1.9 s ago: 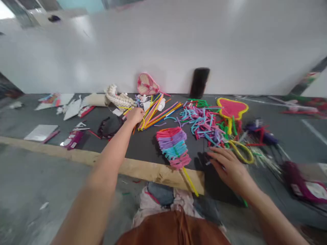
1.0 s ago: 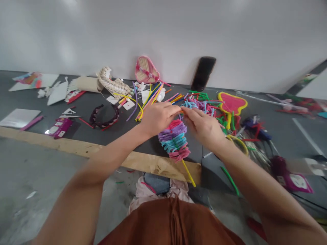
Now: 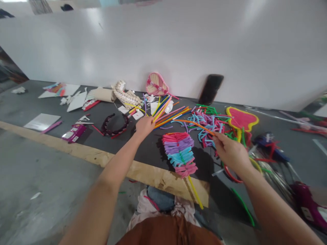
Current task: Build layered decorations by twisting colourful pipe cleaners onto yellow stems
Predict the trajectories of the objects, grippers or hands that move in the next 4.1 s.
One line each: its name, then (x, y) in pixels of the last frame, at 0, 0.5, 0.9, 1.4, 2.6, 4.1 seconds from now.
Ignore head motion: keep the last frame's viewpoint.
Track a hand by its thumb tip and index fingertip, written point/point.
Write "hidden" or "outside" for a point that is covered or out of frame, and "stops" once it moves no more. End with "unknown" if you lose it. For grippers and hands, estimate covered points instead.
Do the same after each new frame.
layered multicolour pipe cleaner decoration: (180, 153) (180, 153) (181, 160) (175, 158) (194, 161) (199, 161)
long yellow pipe cleaner: hidden hidden (158, 109) (183, 102) (238, 145) (243, 141)
orange pipe cleaner: (197, 125) (209, 127) hidden hidden (215, 125) (215, 125)
left hand: (155, 122)/(153, 123) (167, 128)/(167, 131) (171, 140)/(170, 142) (167, 138)/(164, 140) (198, 136)/(196, 141) (195, 141)/(195, 142)
right hand: (215, 138)/(211, 134) (220, 133)/(217, 124) (161, 116)/(157, 115) (164, 106)/(156, 106) (202, 141)/(203, 148) (203, 137)/(199, 140)

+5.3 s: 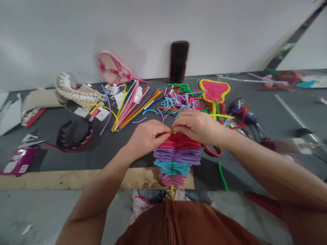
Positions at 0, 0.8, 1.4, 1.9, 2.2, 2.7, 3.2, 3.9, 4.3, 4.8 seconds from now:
long yellow pipe cleaner: (217, 116) (180, 100) (162, 107) (174, 86) (229, 127) (223, 177) (237, 143) (239, 113) (243, 110) (208, 105)
left hand: (170, 134)/(173, 136) (167, 133)/(169, 135) (168, 133)/(166, 135) (167, 135)/(166, 128) (166, 134)/(173, 126) (170, 135)/(174, 135) (168, 133)/(175, 133) (175, 136)/(177, 138) (174, 135)/(175, 136) (174, 137)/(175, 139)
right hand: (174, 127)/(174, 131) (173, 130)/(172, 132) (174, 134)/(170, 134) (174, 130)/(169, 121) (180, 131)/(177, 134) (180, 141)/(173, 143) (183, 135)/(179, 137) (181, 134)/(184, 137) (183, 133)/(185, 134) (179, 136)/(185, 133)

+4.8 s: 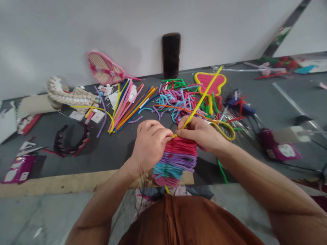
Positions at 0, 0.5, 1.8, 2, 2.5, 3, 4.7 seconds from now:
layered multicolour pipe cleaner decoration: (175, 161) (174, 160) (172, 163) (171, 163) (167, 161) stops
long yellow pipe cleaner: (201, 100) (187, 115) (204, 112) (204, 113) (189, 124) (190, 111) (172, 107)
left hand: (170, 135)/(171, 137) (170, 135)/(173, 132) (174, 141)/(175, 141) (171, 142)/(175, 140) (170, 141)/(172, 140) (167, 143)/(168, 140) (167, 144)/(166, 142)
right hand: (174, 134)/(180, 130) (174, 135)/(179, 143) (179, 137)/(179, 141) (178, 137)/(180, 142) (199, 119)/(193, 120) (206, 103)/(205, 116) (178, 128)/(186, 137)

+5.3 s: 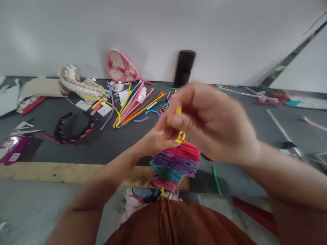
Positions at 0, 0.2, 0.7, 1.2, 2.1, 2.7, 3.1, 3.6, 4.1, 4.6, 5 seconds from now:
long yellow pipe cleaner: (179, 116) (183, 93) (205, 91) (171, 121) (180, 119) (182, 120) (186, 121) (181, 121) (186, 122) (212, 136) (204, 126)
left hand: (179, 142)/(178, 140) (182, 146)/(181, 145) (180, 145)/(184, 143) (175, 142)/(180, 142) (179, 138)/(178, 142) (180, 144)/(178, 144) (178, 142)/(182, 139) (177, 144)/(176, 145) (170, 144)/(174, 145) (169, 147)/(175, 147) (170, 147)/(176, 144)

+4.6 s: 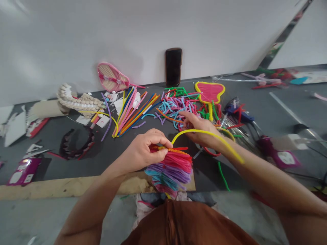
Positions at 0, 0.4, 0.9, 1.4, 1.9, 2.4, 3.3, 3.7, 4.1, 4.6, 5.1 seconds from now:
layered multicolour pipe cleaner decoration: (170, 171) (170, 171) (171, 171) (169, 180) (141, 188) (171, 178) (173, 176) (173, 178) (174, 176) stops
long yellow pipe cleaner: (207, 133) (197, 124) (184, 126) (200, 133) (198, 165) (195, 127) (174, 138) (174, 137) (174, 135) (174, 136) (175, 132)
left hand: (165, 150)/(171, 150) (166, 151)/(171, 146) (166, 152)/(170, 149) (162, 157)/(158, 159) (141, 161)/(128, 165) (159, 156)/(162, 154) (168, 157)/(167, 153) (169, 156)/(167, 152) (169, 156)/(168, 151) (171, 155)/(170, 152) (171, 153)/(170, 146)
right hand: (184, 131)/(177, 114) (187, 133)/(180, 139) (179, 148)/(174, 151) (179, 173)/(168, 172) (155, 206)/(140, 191) (206, 122)/(205, 116) (183, 147)/(180, 149) (184, 144)/(181, 148) (184, 146)/(178, 150) (178, 153)/(176, 157) (182, 149)/(175, 153)

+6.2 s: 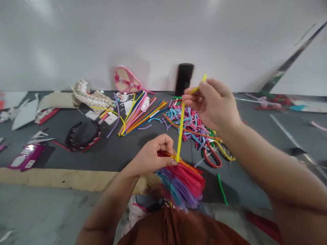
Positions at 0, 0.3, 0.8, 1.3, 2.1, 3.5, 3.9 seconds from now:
layered multicolour pipe cleaner decoration: (181, 184) (178, 181) (180, 179) (182, 182) (182, 184) (173, 189) (170, 203)
long yellow pipe cleaner: (182, 119) (188, 134) (180, 151) (182, 157) (182, 161) (190, 160) (174, 159)
left hand: (179, 165)/(170, 152) (178, 160)/(179, 154) (179, 159)/(174, 154) (177, 159)/(180, 161) (180, 164)/(184, 160) (166, 166)/(167, 165) (159, 178)/(160, 176)
right hand: (197, 81)/(198, 89) (200, 118)/(202, 123) (180, 154)/(174, 148) (185, 151)/(182, 157) (183, 161)/(185, 163) (200, 178)/(190, 180) (175, 169)/(173, 173)

